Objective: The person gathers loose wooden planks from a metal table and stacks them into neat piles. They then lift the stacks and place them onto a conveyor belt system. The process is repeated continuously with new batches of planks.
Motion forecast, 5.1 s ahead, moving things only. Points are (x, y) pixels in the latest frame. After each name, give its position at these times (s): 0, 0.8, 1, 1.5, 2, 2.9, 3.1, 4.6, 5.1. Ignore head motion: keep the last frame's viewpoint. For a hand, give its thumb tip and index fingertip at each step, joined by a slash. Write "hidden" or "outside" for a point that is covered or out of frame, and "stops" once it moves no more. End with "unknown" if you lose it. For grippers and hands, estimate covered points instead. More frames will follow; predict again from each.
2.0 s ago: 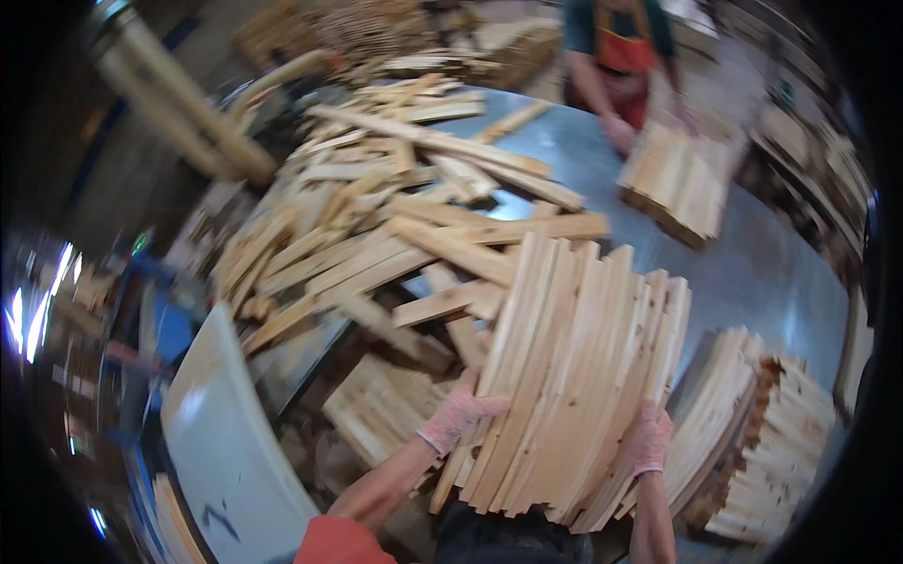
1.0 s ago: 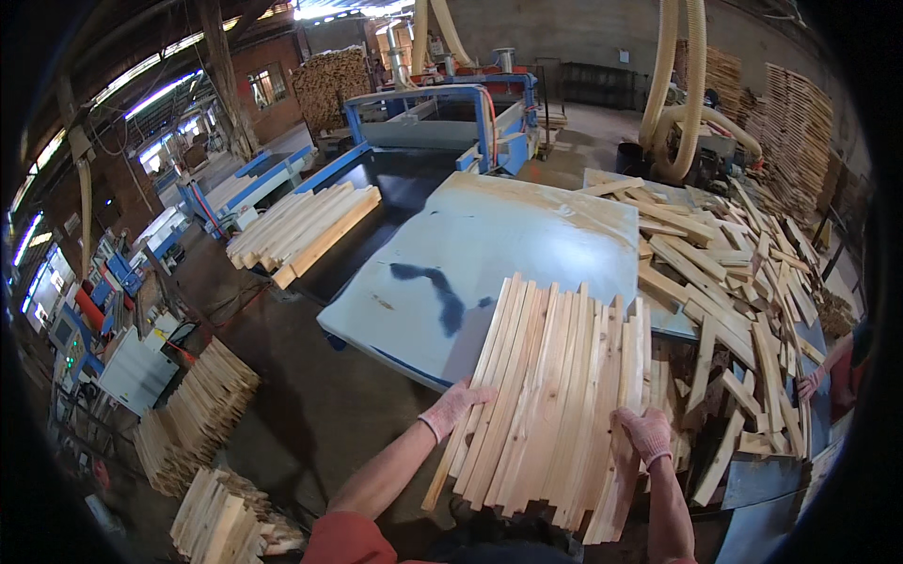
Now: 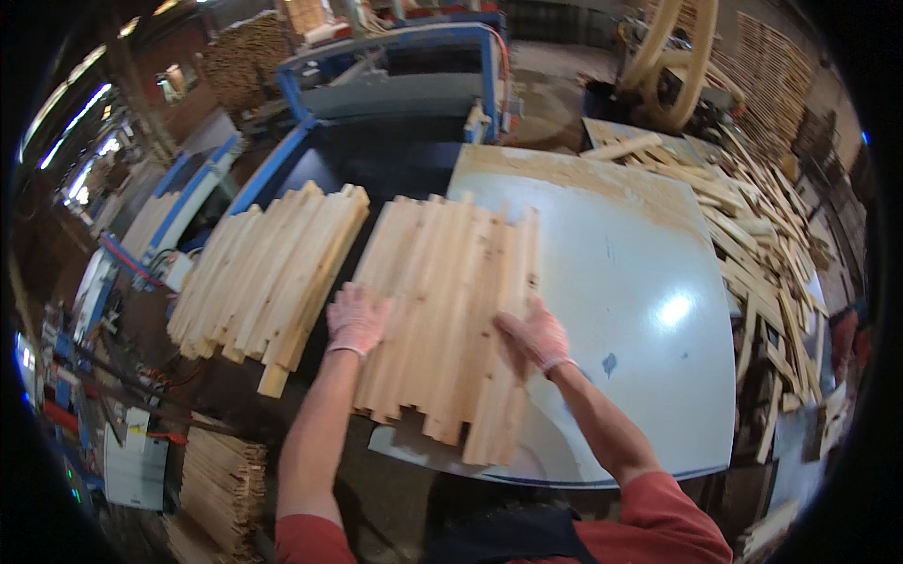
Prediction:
wide batch of wooden planks: (444, 317) (357, 288) (356, 288) (354, 292) (312, 289) (329, 227) (344, 186) hidden hidden
small bunch of wooden planks: hidden (445, 306) (449, 308) (482, 313) stops
left hand: (390, 305)/(364, 286) (399, 322)/(397, 288) (400, 324)/(400, 290) (321, 318)/(321, 287) (173, 289)/(152, 279) (198, 295)/(209, 285) (252, 402)/(293, 408) (643, 548)/(639, 541) (714, 527)/(706, 524)
right hand: (499, 320)/(529, 310) (402, 291)/(440, 263) (417, 289)/(451, 262) (452, 290)/(492, 268) (406, 297)/(438, 289) (390, 295)/(429, 289) (352, 381)/(372, 363) outside outside

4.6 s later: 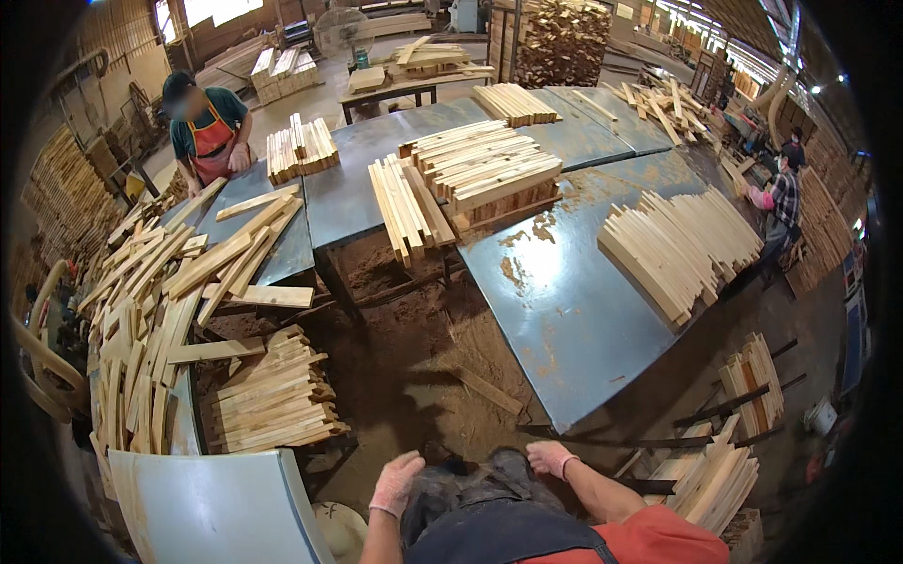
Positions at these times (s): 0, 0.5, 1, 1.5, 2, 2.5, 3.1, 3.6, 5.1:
narrow bundle of wooden planks: (409, 204) (409, 204) (402, 214) (396, 203) (361, 219) (247, 321) outside outside hidden
left hand: (422, 460)/(420, 454) (378, 362)/(381, 363) (386, 269)/(388, 274) (386, 232)/(393, 240) (373, 254)/(366, 266) (285, 348)/(276, 357) outside unknown
right hand: (529, 448)/(536, 452) (446, 292)/(462, 284) (448, 260)/(457, 260) (417, 218)/(425, 221) (379, 239)/(384, 244) (272, 321)/(272, 317) outside/(280, 535) outside unknown

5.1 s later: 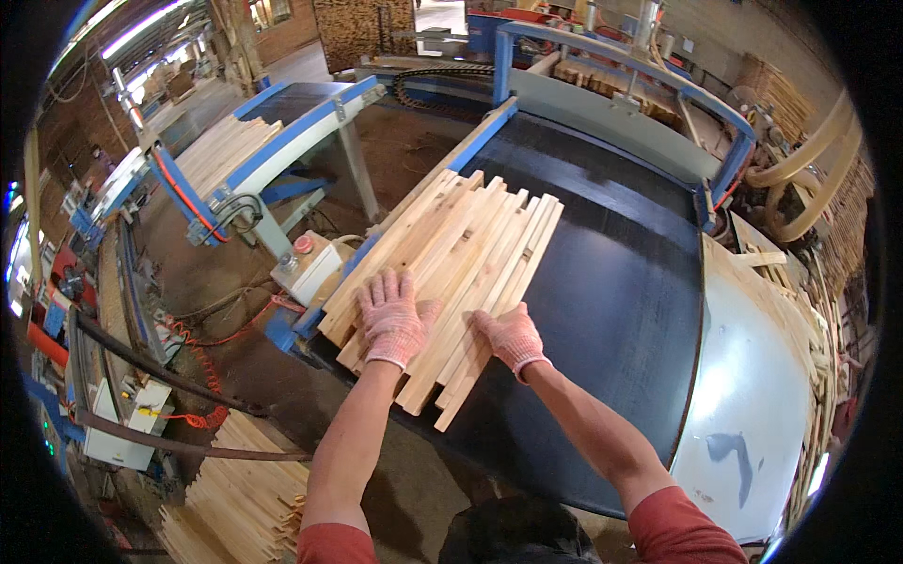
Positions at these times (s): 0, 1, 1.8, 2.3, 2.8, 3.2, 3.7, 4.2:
left hand: (433, 302)/(403, 268) outside outside outside unknown
right hand: (475, 316)/(515, 317) outside outside outside unknown

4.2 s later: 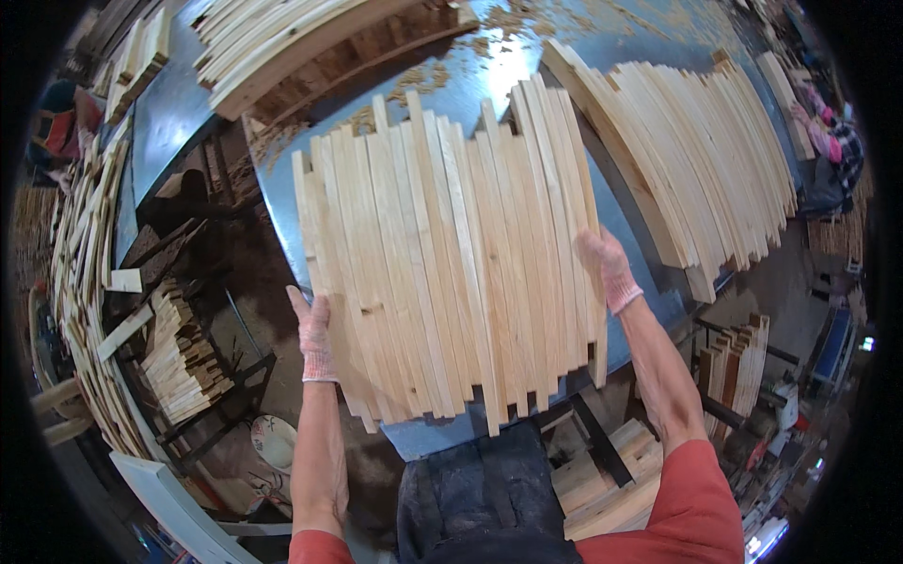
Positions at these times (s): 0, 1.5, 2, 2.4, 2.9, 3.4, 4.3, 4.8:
wide batch of pale wooden planks: (451, 261) outside outside outside outside outside stops
left hand: (320, 295)/(298, 285) outside outside outside outside outside outside outside
right hand: (584, 231)/(574, 223) (202, 498)/(209, 498) (202, 551)/(201, 539) (189, 535)/(193, 533) outside/(219, 563) outside outside outside

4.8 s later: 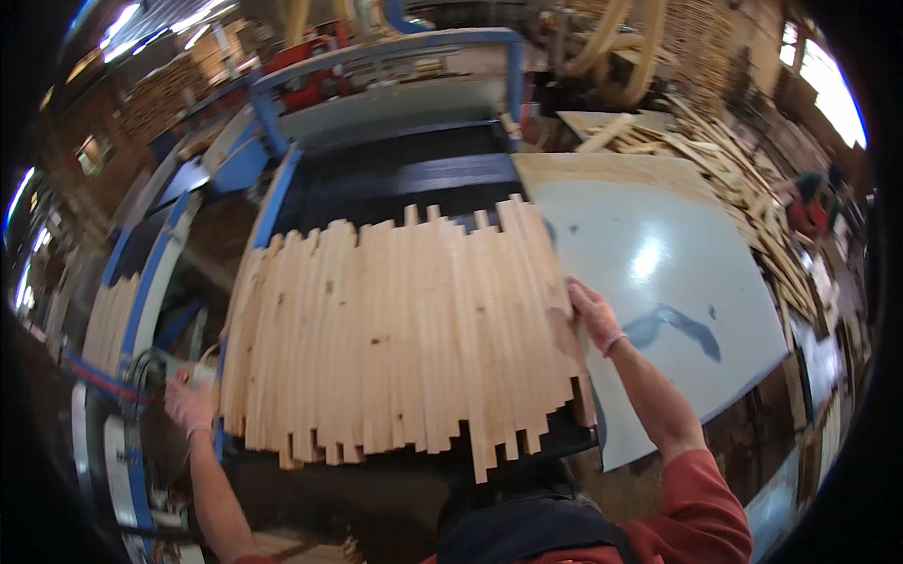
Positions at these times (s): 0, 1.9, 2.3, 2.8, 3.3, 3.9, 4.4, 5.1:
handful of wooden planks: hidden hidden (832, 302) (832, 302) (832, 302) (832, 302) (833, 304) (844, 373)
left hand: (204, 385)/(173, 378) (737, 440)/(735, 433) (778, 417)/(773, 411) (784, 414)/(777, 408) (807, 387)/(800, 383) (818, 347)/(813, 337) (828, 316)/(824, 301) (836, 357)/(835, 357)
right hand: (573, 288)/(566, 282) (664, 523)/(661, 531) (661, 540)/(657, 540) (731, 489)/(725, 492) (772, 454)/(764, 456) (775, 452)/(768, 454) (788, 437)/(784, 440) (793, 427)/(785, 430)

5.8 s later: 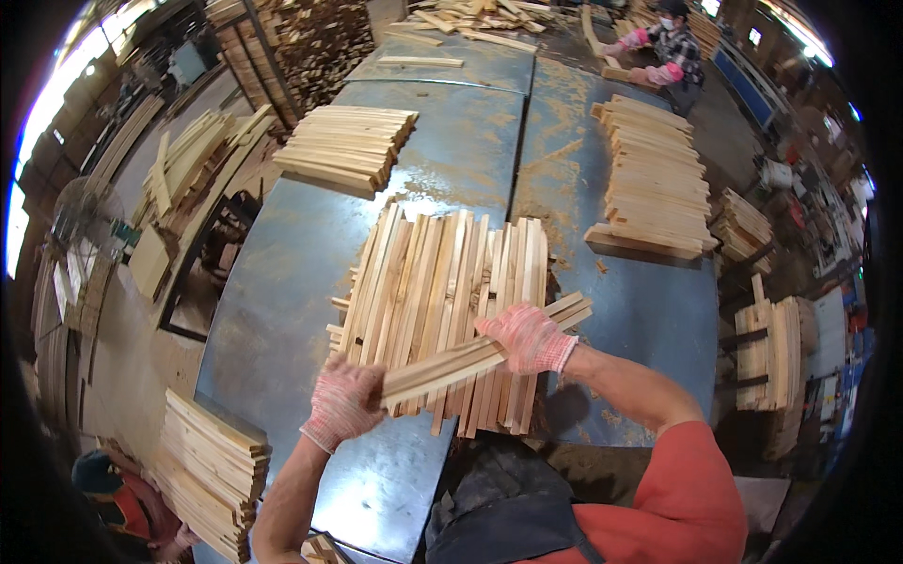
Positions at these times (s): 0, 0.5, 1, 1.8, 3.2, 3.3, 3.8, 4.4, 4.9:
handful of wooden planks: (473, 355) (442, 231) (436, 233) (459, 238) stops
stack of knotty wooden planks: (219, 458) (219, 458) (219, 458) (219, 458) (251, 454) (269, 456) (391, 496) (403, 493) (440, 525)
left hand: (381, 407)/(376, 363) (382, 486)/(365, 477) (421, 505)/(409, 502) (264, 521)/(266, 525) (272, 495)/(267, 494) (297, 502)/(290, 504) (432, 547)/(419, 547) (419, 541)/(405, 529) outside/(429, 555)
right hand: (504, 350)/(486, 316) (482, 245)/(480, 209) (471, 248)/(465, 203) (292, 443)/(290, 417) (287, 427)/(301, 410) (311, 434)/(327, 416) (450, 463)/(461, 431) (448, 441)/(447, 436) (485, 455)/(473, 441)

